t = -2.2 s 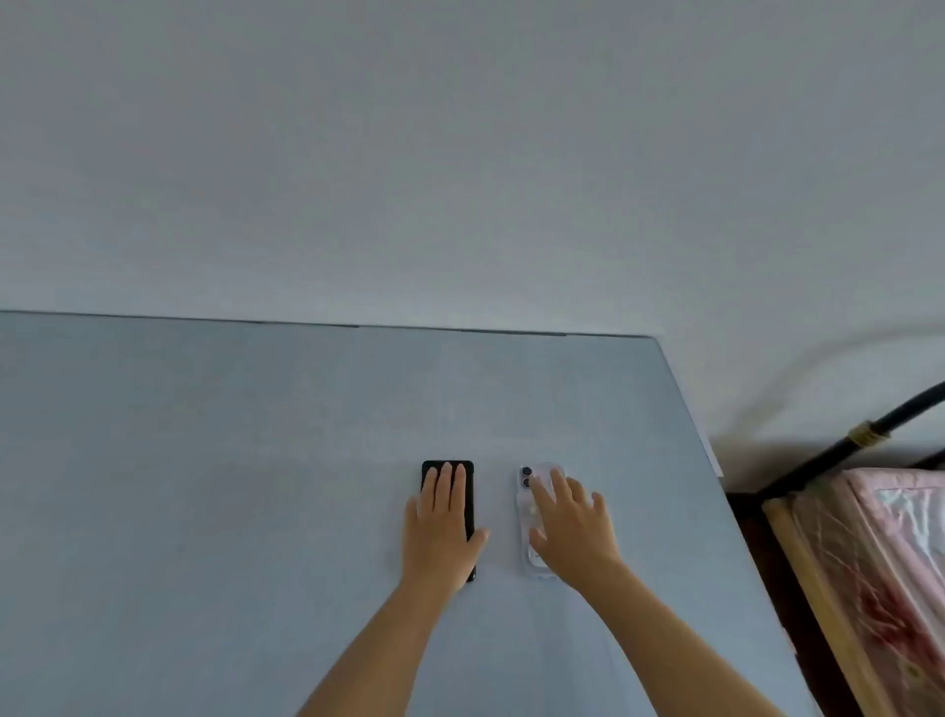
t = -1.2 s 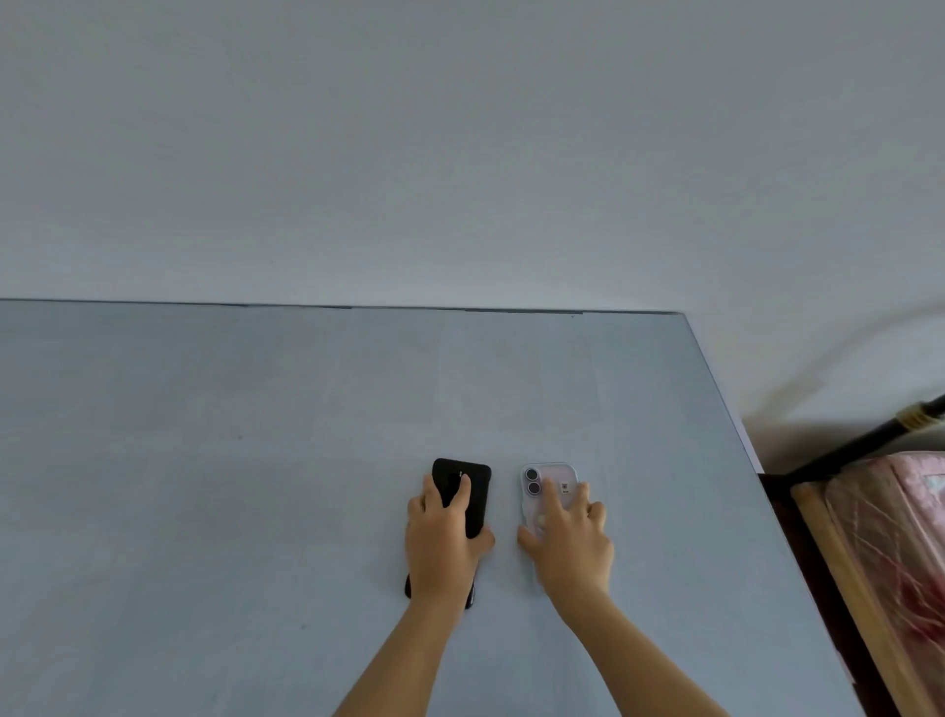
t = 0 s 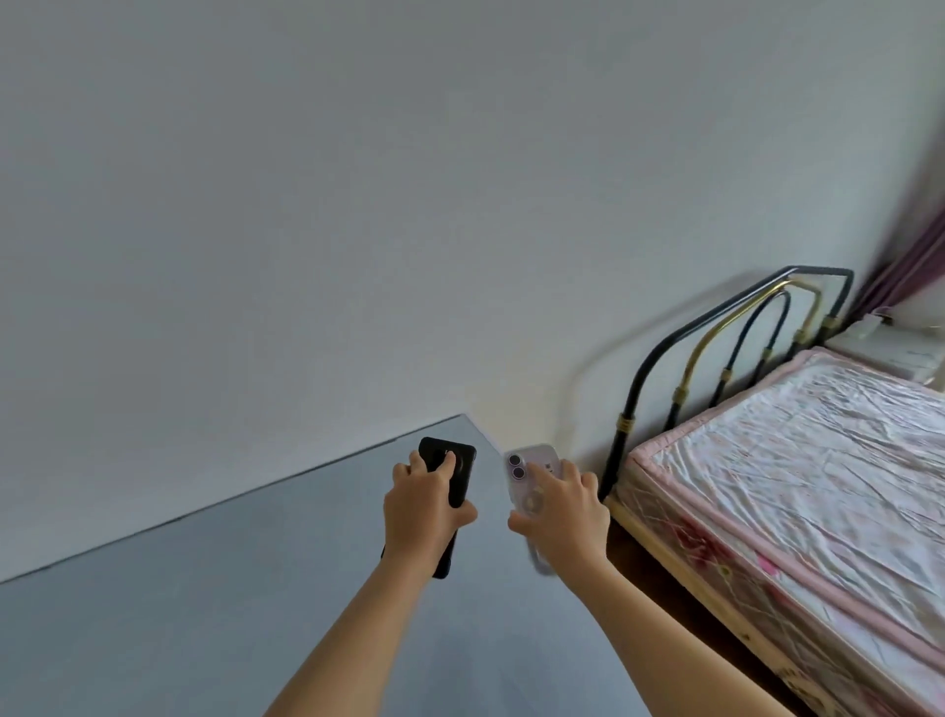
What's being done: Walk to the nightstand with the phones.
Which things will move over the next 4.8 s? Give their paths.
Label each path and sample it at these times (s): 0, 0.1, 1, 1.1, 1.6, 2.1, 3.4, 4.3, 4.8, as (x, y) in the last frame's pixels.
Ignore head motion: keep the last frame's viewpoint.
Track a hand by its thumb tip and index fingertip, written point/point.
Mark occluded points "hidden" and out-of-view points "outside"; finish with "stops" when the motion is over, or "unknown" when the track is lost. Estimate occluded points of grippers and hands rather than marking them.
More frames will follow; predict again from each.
black phone: (433, 506) (460, 510) outside outside hidden hidden hidden hidden hidden
white phone in clear case: (543, 509) (580, 521) hidden hidden hidden hidden hidden hidden hidden
left hand: (464, 503)/(447, 449) (492, 509)/(478, 451) outside unknown
right hand: (513, 509)/(529, 459) (548, 520)/(567, 468) unknown

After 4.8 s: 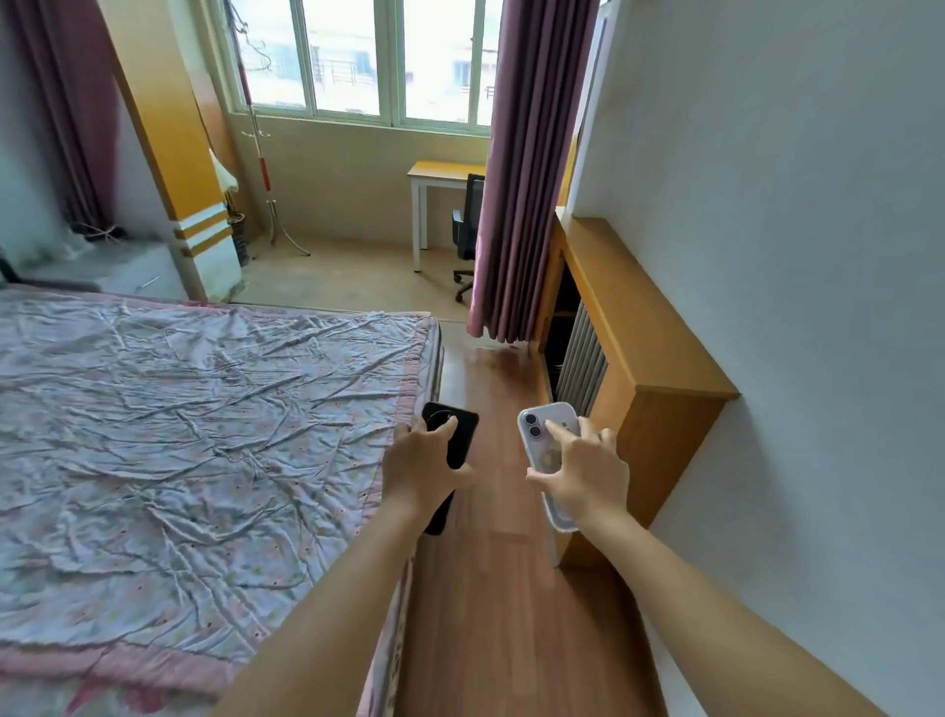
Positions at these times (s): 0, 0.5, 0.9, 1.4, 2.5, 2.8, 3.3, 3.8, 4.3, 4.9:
black phone: (434, 466) (435, 372) (443, 312) (451, 261) (461, 214) (453, 206) (433, 196) (413, 187) (372, 182) (319, 184)
white phone in clear case: (561, 466) (520, 371) (514, 314) (511, 259) (506, 206) (497, 198) (472, 185) (448, 175) (402, 169) (339, 169)
left hand: (465, 466)/(453, 415) (457, 367)/(449, 334) (461, 308)/(454, 281) (466, 257)/(459, 236) (472, 210)/(466, 197) (463, 202)/(456, 191) (442, 192)/(431, 183) (421, 183)/(411, 177) (379, 179)/(366, 173) (322, 183)/(305, 177)
right hand: (527, 465)/(552, 416) (496, 370)/(513, 338) (495, 312)/(511, 289) (495, 259)/(506, 241) (495, 205)/(503, 193) (486, 198)/(491, 188) (465, 186)/(465, 178) (440, 176)/(440, 168) (397, 171)/(392, 164) (336, 171)/(326, 163)

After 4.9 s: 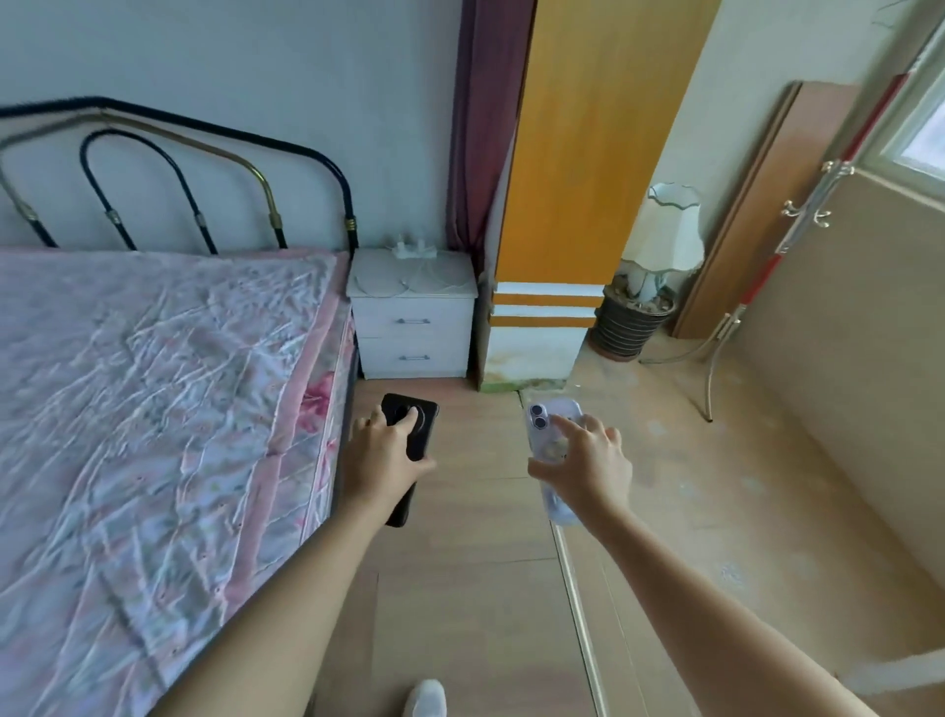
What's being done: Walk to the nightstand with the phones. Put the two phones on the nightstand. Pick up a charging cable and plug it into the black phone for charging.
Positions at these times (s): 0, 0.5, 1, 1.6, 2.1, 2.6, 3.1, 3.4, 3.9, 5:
black phone: (396, 458) (367, 352) (391, 283) (374, 239) (368, 238) (366, 264) (367, 272) stops
white phone in clear case: (563, 460) (495, 320) (492, 241) (448, 194) (417, 191) (401, 231) (393, 246) (393, 246) (400, 251) (391, 240)
left hand: (428, 457)/(412, 407) (394, 357)/(378, 320) (410, 286)/(394, 260) (389, 242)/(377, 226) (381, 240)/(373, 229) (379, 266)/(370, 259) (376, 271)/(369, 264) (379, 268)/(369, 259) (368, 269)/(358, 264) (368, 282)/(368, 285)
right hand: (531, 462)/(550, 412) (477, 343)/(493, 309) (474, 271)/(481, 246) (438, 225)/(443, 207) (413, 224)/(416, 211) (396, 267)/(398, 258) (391, 275)/(397, 264) (392, 269)/(400, 259) (400, 272)/(409, 259) (370, 274)/(373, 260)

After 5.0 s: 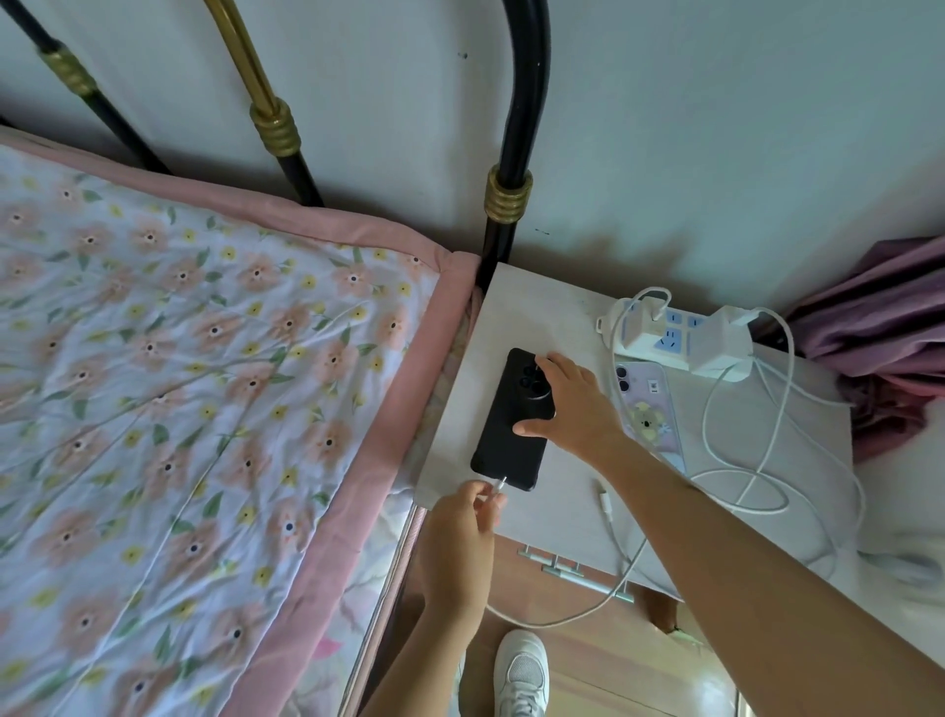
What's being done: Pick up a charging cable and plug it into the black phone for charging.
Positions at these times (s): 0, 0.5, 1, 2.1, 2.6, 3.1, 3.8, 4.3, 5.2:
black phone: (515, 420) (517, 420) (519, 422) (508, 451) (550, 409) (546, 407) stops
left hand: (495, 491)/(492, 490) (491, 490)/(495, 498) (493, 493)/(501, 497) (496, 480)/(514, 482) (490, 477)/(508, 485) (499, 468)/(504, 491) (498, 467)/(509, 486) (504, 466)/(505, 500) (504, 462)/(513, 467)
right hand: (514, 423)/(539, 352) (515, 422)/(540, 353) (529, 396)/(548, 353) (537, 383)/(538, 376) (585, 349)/(574, 347) (580, 345)/(569, 347) (582, 347)/(571, 348) (581, 348)/(571, 348) (572, 342)/(561, 342)

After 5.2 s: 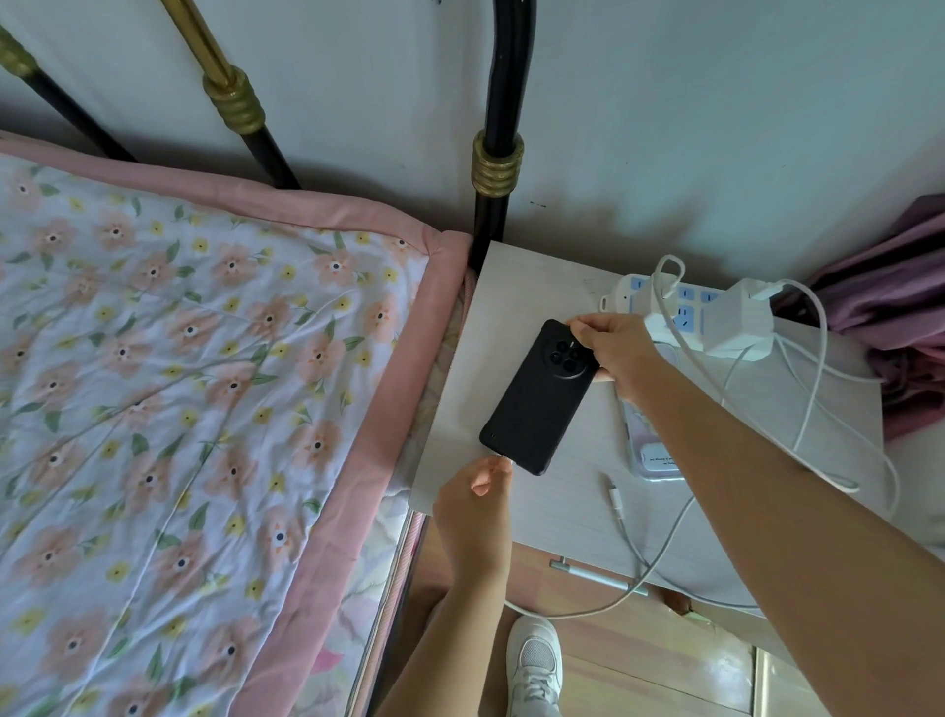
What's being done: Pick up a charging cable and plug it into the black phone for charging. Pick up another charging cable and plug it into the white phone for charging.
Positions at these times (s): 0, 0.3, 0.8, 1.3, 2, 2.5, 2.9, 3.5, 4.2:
black phone: (542, 396) (541, 406) (543, 404) (583, 410) stops
white charging cable: (821, 476) (821, 476) (821, 476) (821, 476) (843, 519) (871, 515) (866, 517) (832, 516) (801, 519)
left hand: (505, 460)/(514, 465) (540, 452)/(493, 402) (534, 453)/(495, 408) (571, 478)/(540, 438) (625, 500)/(621, 514) (645, 492)/(671, 511) (652, 487)/(672, 527) (648, 484)/(660, 527) (634, 488)/(654, 521)
right hand: (575, 325)/(562, 326) (560, 328)/(547, 330) (529, 370)/(537, 329) (612, 417)/(608, 359) (615, 421)/(677, 376) (615, 392)/(654, 379) (606, 385)/(642, 381) (618, 398)/(690, 368) (619, 403)/(709, 369)

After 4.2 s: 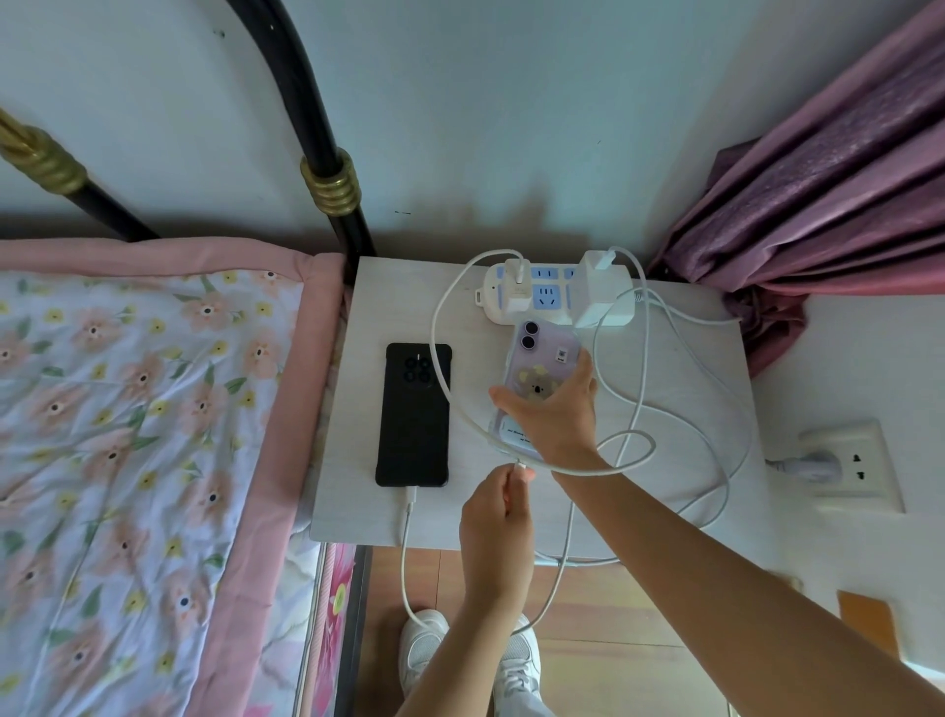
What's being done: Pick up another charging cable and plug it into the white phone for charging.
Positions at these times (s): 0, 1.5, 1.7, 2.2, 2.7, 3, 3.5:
white phone in clear case: (537, 389) (536, 392) (535, 391) (538, 392) (520, 411) (512, 408) (520, 389)
white charging cable: (602, 473) (609, 476) (618, 473) (625, 476) (674, 500) (684, 494) (684, 494)
left hand: (518, 471)/(533, 498) (522, 461)/(530, 495) (525, 453)/(538, 478) (524, 457)/(543, 475) (513, 478)/(525, 497) (488, 480)/(488, 479) (449, 315)/(458, 327)
right hand: (495, 392)/(576, 341) (493, 388)/(563, 355) (494, 383)/(562, 355) (497, 387)/(568, 355) (486, 431)/(555, 367) (485, 426)/(546, 369) (464, 410)/(452, 410)

